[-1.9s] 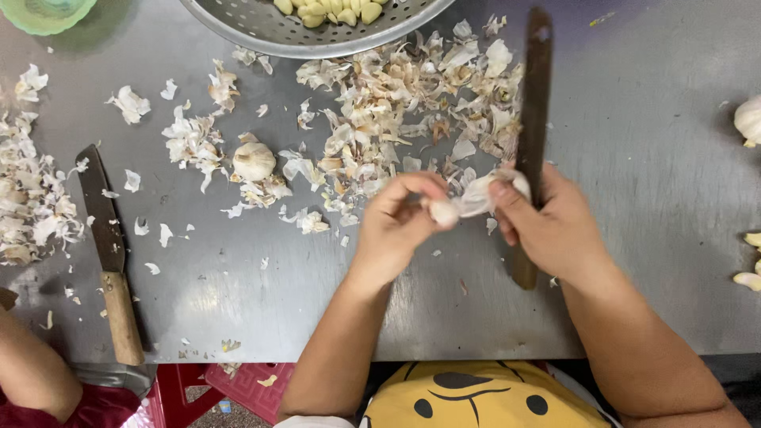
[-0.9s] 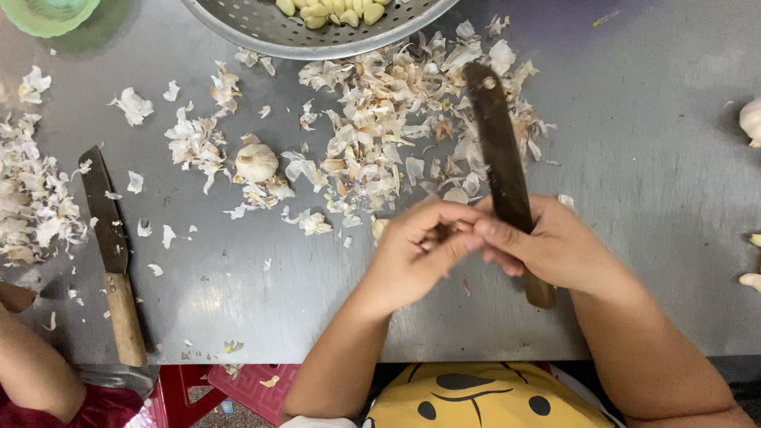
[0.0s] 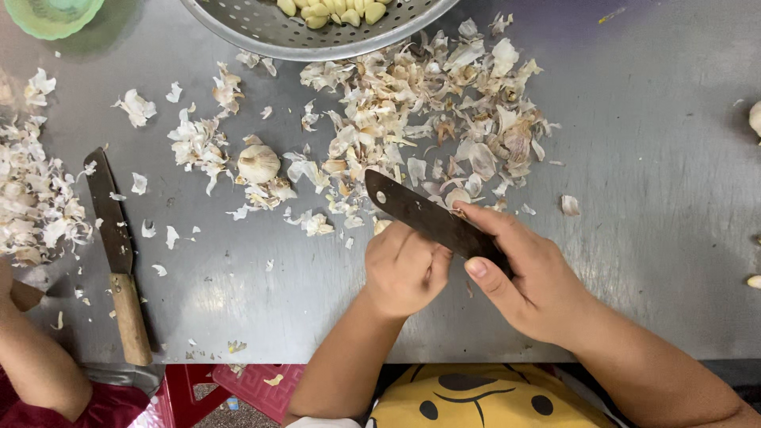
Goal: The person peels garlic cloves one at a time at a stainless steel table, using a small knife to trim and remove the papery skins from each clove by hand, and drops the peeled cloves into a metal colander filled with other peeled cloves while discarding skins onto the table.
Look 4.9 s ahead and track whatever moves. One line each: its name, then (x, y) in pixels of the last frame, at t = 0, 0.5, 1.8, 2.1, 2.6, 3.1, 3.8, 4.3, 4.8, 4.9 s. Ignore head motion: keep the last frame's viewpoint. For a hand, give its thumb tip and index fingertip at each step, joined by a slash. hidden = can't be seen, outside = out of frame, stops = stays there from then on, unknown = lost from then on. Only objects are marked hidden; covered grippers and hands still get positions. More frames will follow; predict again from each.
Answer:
wooden-handled knife: (452, 231) (494, 210) (471, 209) (472, 213) (460, 217) (490, 197) (499, 206) (484, 206) (465, 213) (464, 212)
plump garlic clove: (465, 222) (462, 220) (451, 194) (447, 204) (449, 198) (450, 213) (431, 193) (441, 202) (453, 200) (456, 197)
left hand: (446, 238)/(444, 229) (464, 231)/(461, 209) (444, 208)/(447, 179) (449, 217)/(436, 178) (437, 210)/(438, 186) (431, 217)/(446, 190) (427, 207)/(426, 177) (431, 214)/(435, 180) (443, 210)/(447, 187) (443, 210)/(448, 191)
right hand: (473, 262)/(465, 208) (524, 229)/(487, 226) (492, 218)/(460, 182) (493, 225)/(460, 193) (481, 242)/(455, 187) (512, 214)/(466, 209) (491, 221)/(483, 162) (506, 215)/(465, 221) (484, 240)/(464, 183) (482, 238)/(464, 184)

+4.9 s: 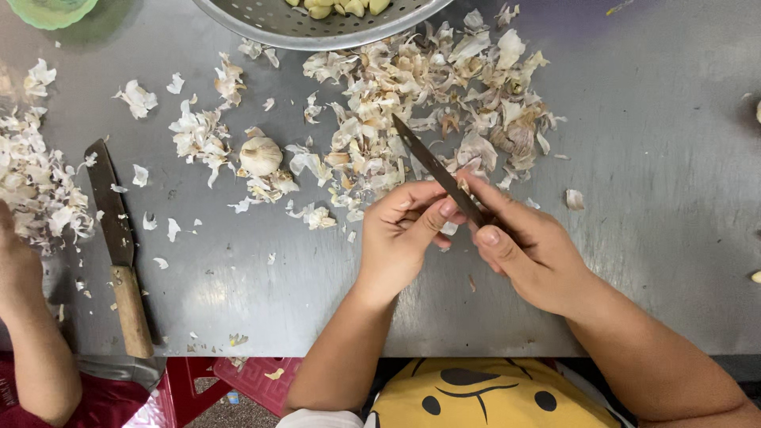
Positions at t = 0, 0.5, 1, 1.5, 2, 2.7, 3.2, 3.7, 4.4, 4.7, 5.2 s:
wooden-handled knife: (467, 206) (488, 199) (505, 184) (504, 172) (612, 122) (668, 124) (586, 137) (494, 205) (463, 210) (457, 215) (461, 209)
plump garlic clove: (459, 191) (460, 198) (445, 200) (408, 43) hidden hidden hidden hidden hidden hidden hidden
papery garlic husk: (477, 150) (477, 150) (477, 150) (477, 150) (522, 173) (581, 204) (579, 202) stops
left hand: (446, 204)/(451, 185) (446, 207)/(455, 187) (424, 196)/(453, 191) (333, 21)/(348, 4) (488, 189)/(500, 172) (566, 221)/(563, 200) (361, 61)/(396, 73) (451, 197)/(454, 174) (451, 205)/(436, 194) (452, 215)/(439, 203) (451, 211)/(453, 184)
right hand: (486, 232)/(467, 178) (507, 219)/(468, 183) (533, 194)/(486, 172) (519, 172)/(485, 171) (639, 102)/(633, 54) (723, 74)/(646, 82) (622, 115)/(555, 110) (502, 211)/(474, 164) (473, 235)/(463, 178) (470, 245)/(472, 190) (481, 236)/(467, 191)

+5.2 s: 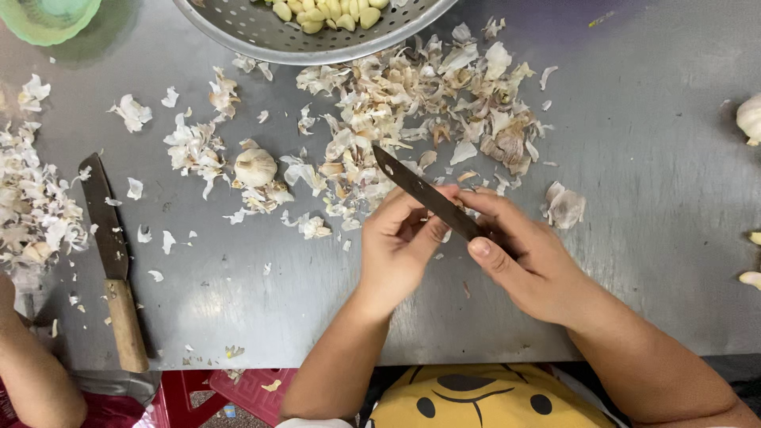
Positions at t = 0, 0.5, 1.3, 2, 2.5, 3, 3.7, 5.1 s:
wooden-handled knife: (454, 216) (467, 204) (478, 216) (480, 222) (496, 203) (491, 213) (469, 219) (484, 210)
small garlic clove: (454, 202) (453, 199) (452, 194) (454, 205) (454, 204) (413, 205) (445, 198) (450, 202)
left hand: (445, 218)/(446, 191) (446, 207)/(451, 182) (443, 207)/(435, 203) (452, 216)/(444, 227) (451, 214)/(446, 193) (414, 216)/(414, 182) (441, 215)/(437, 199) (436, 215)/(447, 197)
right hand: (474, 242)/(460, 198) (479, 232)/(472, 184) (492, 222)/(460, 181) (496, 232)/(461, 202) (525, 205)/(480, 203) (497, 209)/(470, 174) (486, 237)/(454, 193) (510, 228)/(462, 193)

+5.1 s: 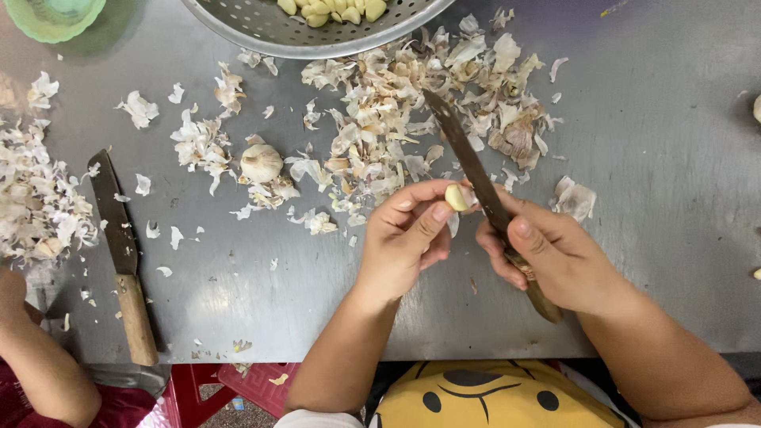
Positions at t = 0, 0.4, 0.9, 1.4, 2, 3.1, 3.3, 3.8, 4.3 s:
wooden-handled knife: (491, 206) (543, 161) (463, 225) (479, 209) (498, 198) (472, 209) (492, 202) (513, 175) (503, 177)
small garlic clove: (457, 197) (435, 197) (445, 201) (454, 206) (433, 180) (452, 192) (458, 194) (382, 95) hidden
left hand: (442, 210)/(453, 192) (436, 208)/(437, 185) (434, 214)/(434, 206) (440, 206)/(448, 174) (416, 190)/(424, 163) (446, 202)/(446, 193) (443, 205)/(451, 194) (377, 108)/(372, 89) (426, 172)/(422, 131)
right hand: (518, 224)/(469, 188) (558, 209)/(524, 148) (487, 251)/(457, 200) (503, 237)/(469, 189) (502, 217)/(485, 156) (489, 228)/(467, 180) (518, 208)/(469, 192) (534, 173)/(487, 175) (512, 187)/(486, 146)

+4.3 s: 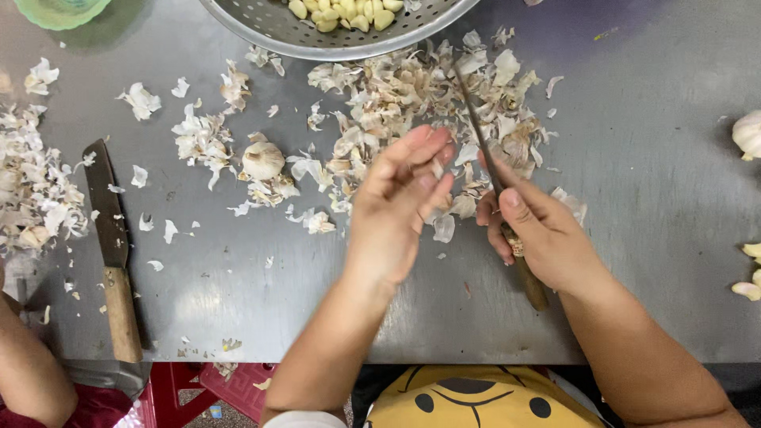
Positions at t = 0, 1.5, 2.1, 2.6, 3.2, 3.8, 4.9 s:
wooden-handled knife: (498, 187) (490, 208) (498, 216) (475, 217) (485, 222) (500, 218) (532, 177)
slender garlic clove: (436, 169) (454, 212) (450, 199) (453, 204) (449, 203) (441, 198) (441, 195)
left hand: (424, 178)/(423, 138) (455, 219)/(445, 201) (446, 216)/(444, 194) (446, 218)/(442, 197) (443, 219)/(440, 198) (439, 213)/(436, 195) (437, 210)/(429, 194)
right hand: (507, 196)/(482, 156) (506, 223)/(477, 205) (498, 234)/(481, 173) (491, 237)/(459, 192) (491, 233)/(462, 192) (490, 240)/(474, 175) (551, 196)/(528, 159)

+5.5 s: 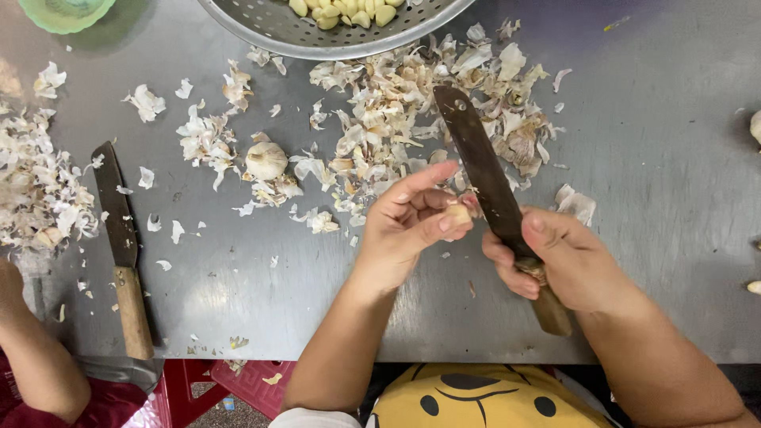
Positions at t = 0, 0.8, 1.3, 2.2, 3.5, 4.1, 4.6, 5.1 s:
wooden-handled knife: (501, 210) (486, 219) (520, 182) (541, 164) (464, 230) (463, 246) (462, 257) (460, 238)
slender garlic clove: (458, 214) (455, 204) (438, 198) hidden hidden hidden hidden hidden
small partial garlic bulb: hidden hidden hidden (399, 232) (451, 199) (452, 217) (466, 233) (472, 231)
left hand: (449, 220)/(445, 169) (453, 216)/(446, 191) (437, 207)/(434, 182) (405, 245)/(399, 213) (451, 225)/(439, 184) (454, 245)/(443, 196) (463, 264)/(452, 219) (466, 254)/(451, 221)
right hand: (527, 221)/(475, 212) (508, 241)/(474, 197) (535, 196)/(507, 154) (565, 174)/(515, 157) (484, 256)/(476, 189) (490, 276)/(469, 206) (485, 286)/(484, 223) (483, 267)/(479, 216)

